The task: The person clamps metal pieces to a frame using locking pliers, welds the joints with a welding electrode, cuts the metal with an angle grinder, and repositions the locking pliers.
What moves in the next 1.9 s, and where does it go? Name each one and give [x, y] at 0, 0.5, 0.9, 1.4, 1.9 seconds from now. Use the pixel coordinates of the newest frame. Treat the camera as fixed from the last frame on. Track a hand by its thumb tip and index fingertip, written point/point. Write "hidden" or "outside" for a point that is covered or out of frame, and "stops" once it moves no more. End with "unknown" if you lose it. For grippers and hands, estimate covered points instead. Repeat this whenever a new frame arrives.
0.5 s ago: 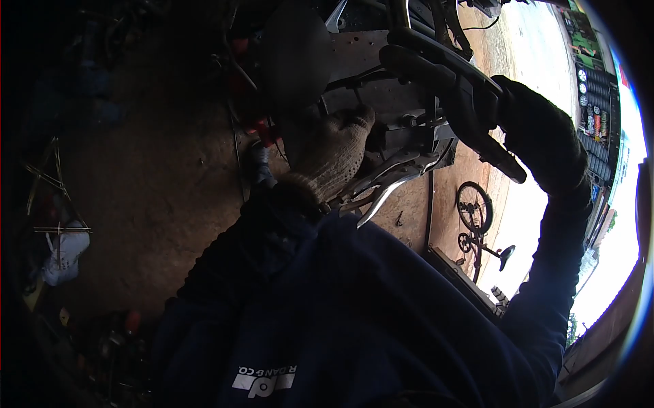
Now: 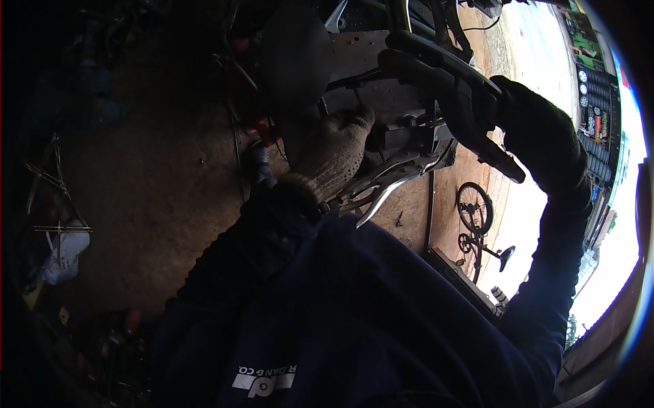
black handheld welding eye shield: [456, 92] [450, 104] [445, 112] [513, 73] [539, 115]
left hand: [370, 105]/[367, 125] [371, 105]/[365, 127] [368, 107]/[363, 126] [370, 108]/[365, 125] [370, 108]/[351, 122]
right hand: [406, 101]/[388, 41] [483, 112]/[483, 70] [488, 114]/[487, 89] [537, 95]/[532, 89] [546, 139]/[541, 127]

